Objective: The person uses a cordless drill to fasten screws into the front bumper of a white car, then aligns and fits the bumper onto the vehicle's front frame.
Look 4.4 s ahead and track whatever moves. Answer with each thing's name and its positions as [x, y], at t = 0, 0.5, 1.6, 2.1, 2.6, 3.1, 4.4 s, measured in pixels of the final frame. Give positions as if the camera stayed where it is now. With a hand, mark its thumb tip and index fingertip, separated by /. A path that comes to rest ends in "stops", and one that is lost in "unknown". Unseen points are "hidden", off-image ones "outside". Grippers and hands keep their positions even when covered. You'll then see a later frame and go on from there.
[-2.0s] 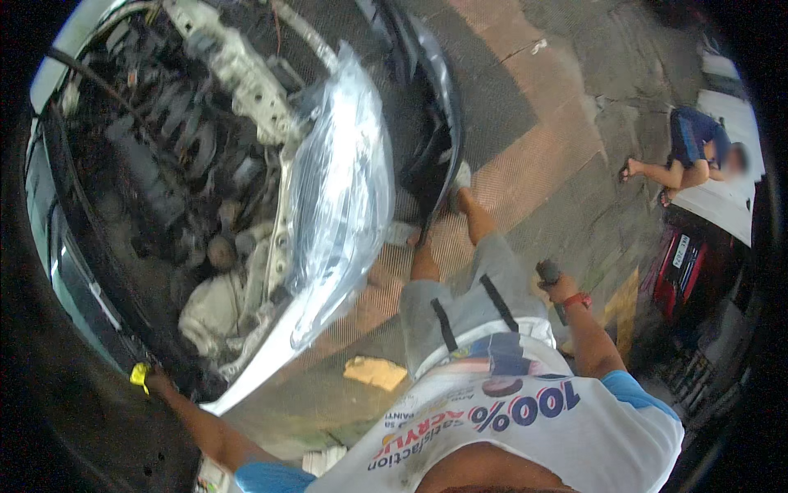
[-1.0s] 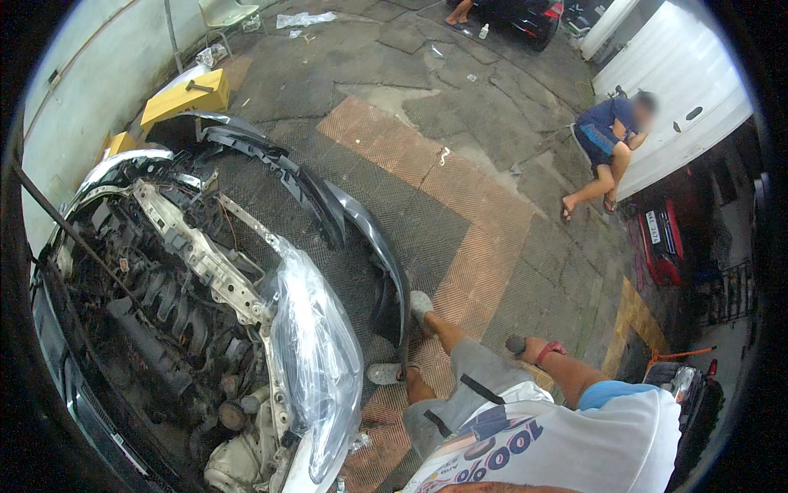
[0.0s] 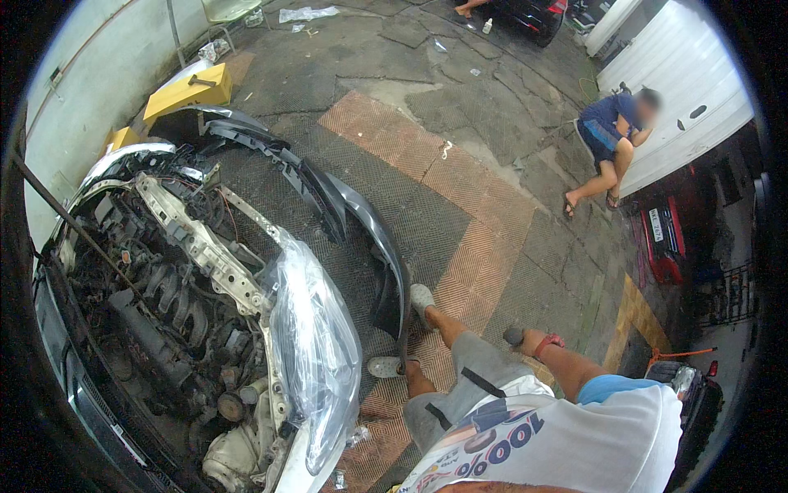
grey and orange cordless drill: [513, 335] [515, 339] [514, 336] [527, 287] [550, 215] hidden [299, 1]
right hand: [511, 351]/[521, 342] [511, 352]/[520, 344] [512, 351]/[519, 341] [524, 300]/[530, 293] [542, 227]/[543, 226] [527, 179]/[530, 180] [301, 12]/[305, 13]

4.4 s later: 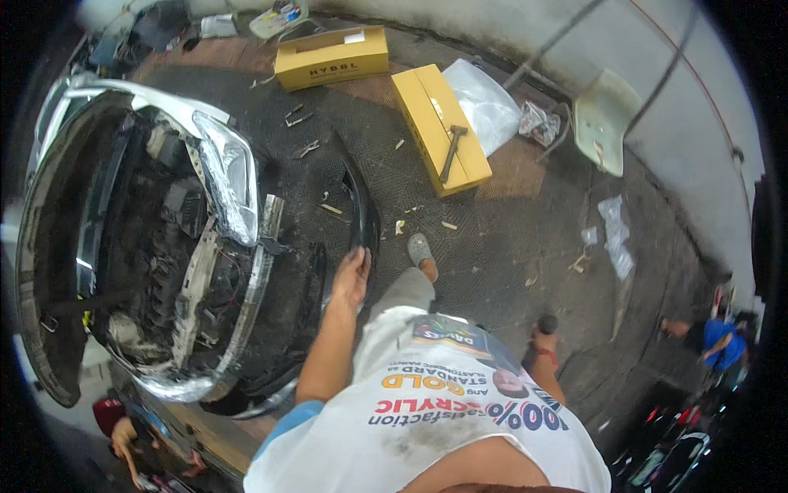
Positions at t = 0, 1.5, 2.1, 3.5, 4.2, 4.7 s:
grey and orange cordless drill: [545, 327] [333, 30] [267, 78] [276, 121] [276, 121] [265, 117]
left hand: [358, 250]/[358, 248] [299, 91]/[306, 98] [287, 80]/[289, 85] [244, 77]/[241, 81] [260, 120]/[259, 125] [261, 110]/[259, 116]
right hand: [532, 324]/[535, 326] [321, 28]/[321, 27] [267, 67]/[259, 66] [251, 54]/[249, 57] [253, 39]/[249, 37] [275, 117]/[272, 120]

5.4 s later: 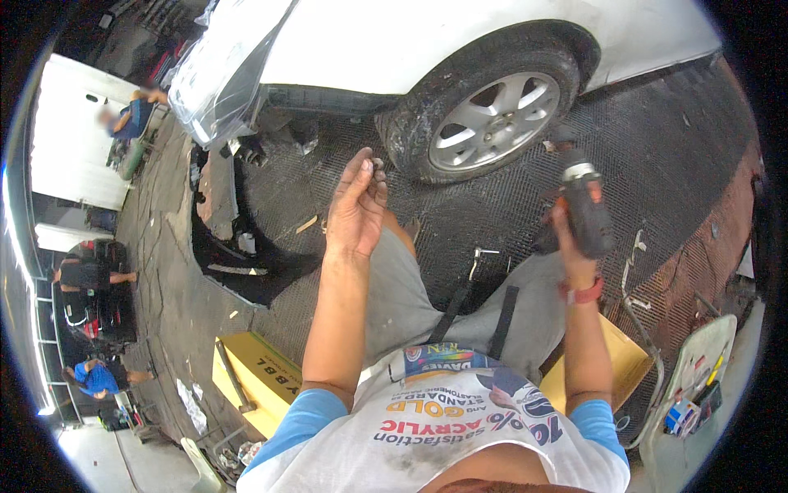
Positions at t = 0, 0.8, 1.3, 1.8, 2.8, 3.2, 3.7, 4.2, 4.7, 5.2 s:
grey and orange cordless drill: [586, 207] [506, 239] [476, 228] [510, 233] [465, 252] [421, 267] [436, 225] [442, 202] [435, 193] [427, 185]
small metal screw: [378, 164] [392, 172] [375, 185] [398, 171] [417, 178] [399, 176] hidden hidden hidden hidden
left hand: [365, 168]/[368, 152] [376, 177]/[377, 164] [361, 190]/[363, 180] [386, 174]/[391, 167] [405, 173]/[412, 165] [394, 173]/[397, 154] [352, 119]/[366, 109] [364, 98]/[347, 93] [359, 93]/[333, 80] [359, 91]/[336, 89]
right hand: [555, 207]/[563, 197] [484, 262]/[491, 209] [457, 255]/[469, 212] [483, 241]/[492, 231] [438, 264]/[467, 223] [415, 278]/[435, 223] [389, 242]/[413, 199] [392, 217]/[398, 201] [389, 210]/[394, 195] [384, 203]/[391, 188]

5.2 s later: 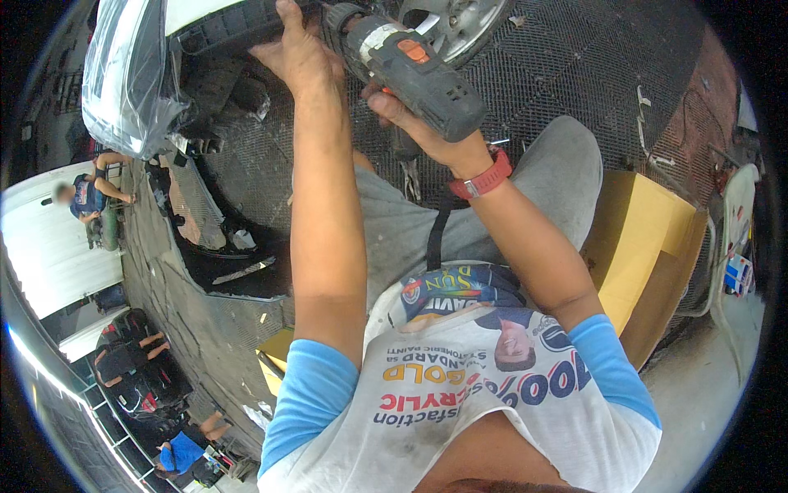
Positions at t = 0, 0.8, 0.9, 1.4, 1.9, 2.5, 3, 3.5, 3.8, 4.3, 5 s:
grey and orange cordless drill: [414, 73] [398, 82] [402, 80] [403, 77] [395, 78] [392, 79] [387, 79] [387, 77] [386, 71] [384, 71] [381, 76]
left hand: [288, 3]/[261, 21] [286, 1]/[288, 13] [286, 3]/[287, 14] [287, 2]/[281, 10] [286, 2]/[286, 15] [290, 6]/[271, 17] [288, 7]/[267, 13] [288, 10]/[267, 16] [290, 10]/[271, 14] [281, 8]/[305, 25] [288, 10]/[278, 19]
right hand: [372, 105]/[373, 87] [366, 113]/[379, 26] [370, 113]/[380, 28] [373, 103]/[383, 21] [367, 103]/[381, 17] [369, 106]/[382, 12] [368, 110]/[380, 10] [367, 101]/[379, 9] [366, 95]/[376, 6] [364, 94]/[373, 7] [362, 87]/[374, 9]

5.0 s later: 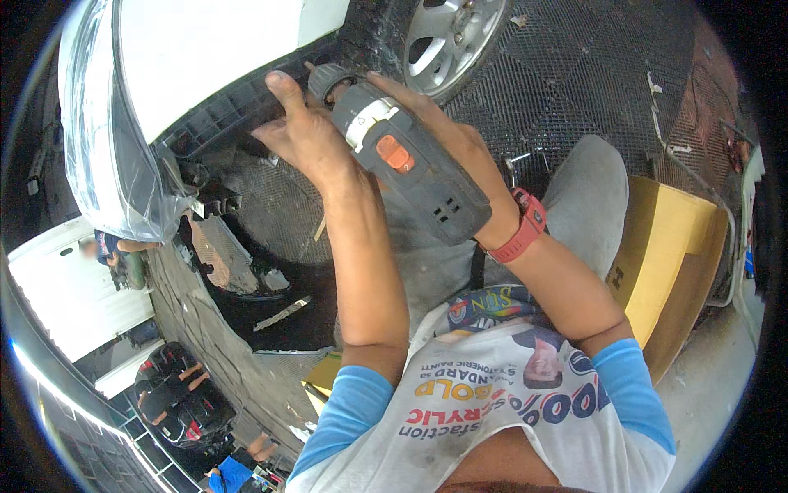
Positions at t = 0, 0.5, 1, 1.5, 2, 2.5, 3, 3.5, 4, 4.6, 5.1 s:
grey and orange cordless drill: [406, 160] [395, 161] [396, 155] [398, 155] [392, 152] [391, 150] [384, 155] [397, 194] [386, 236] [393, 240] [506, 207]
left hand: [279, 78]/[270, 81] [281, 77]/[267, 85] [281, 75]/[276, 84] [280, 75]/[276, 88] [280, 76]/[276, 86] [283, 77]/[282, 90] [276, 73]/[287, 81] [277, 57]/[273, 54] [277, 56]/[256, 59] [282, 63]/[260, 71] [221, 128]/[211, 114]
right hand: [386, 173]/[383, 75] [386, 170]/[383, 77] [387, 165]/[383, 75] [388, 164]/[383, 72] [385, 164]/[384, 77] [388, 163]/[388, 84] [382, 164]/[384, 79] [377, 163]/[371, 105] [377, 154]/[375, 71] [415, 181]/[415, 124] [500, 201]/[504, 178]

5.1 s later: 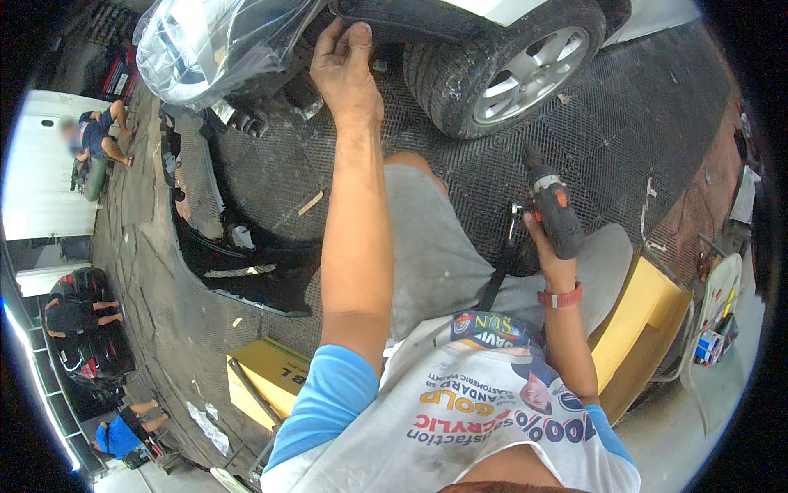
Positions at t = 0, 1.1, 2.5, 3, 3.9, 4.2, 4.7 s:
grey and orange cordless drill: [554, 210] [589, 217] [511, 260] [511, 260] [511, 260] [511, 260] [491, 230]
left hand: [364, 27]/[341, 17] [340, 20]/[342, 22] [294, 26]/[264, 19] [303, 42]/[271, 53] [359, 55]/[328, 60] [524, 213]/[530, 207] [429, 211]/[429, 204]
right hand: [530, 218]/[540, 200] [564, 216]/[584, 201] [727, 263]/[728, 265] [713, 293]/[716, 292] [738, 262]/[740, 265] [569, 209]/[570, 196] [484, 242]/[491, 227]

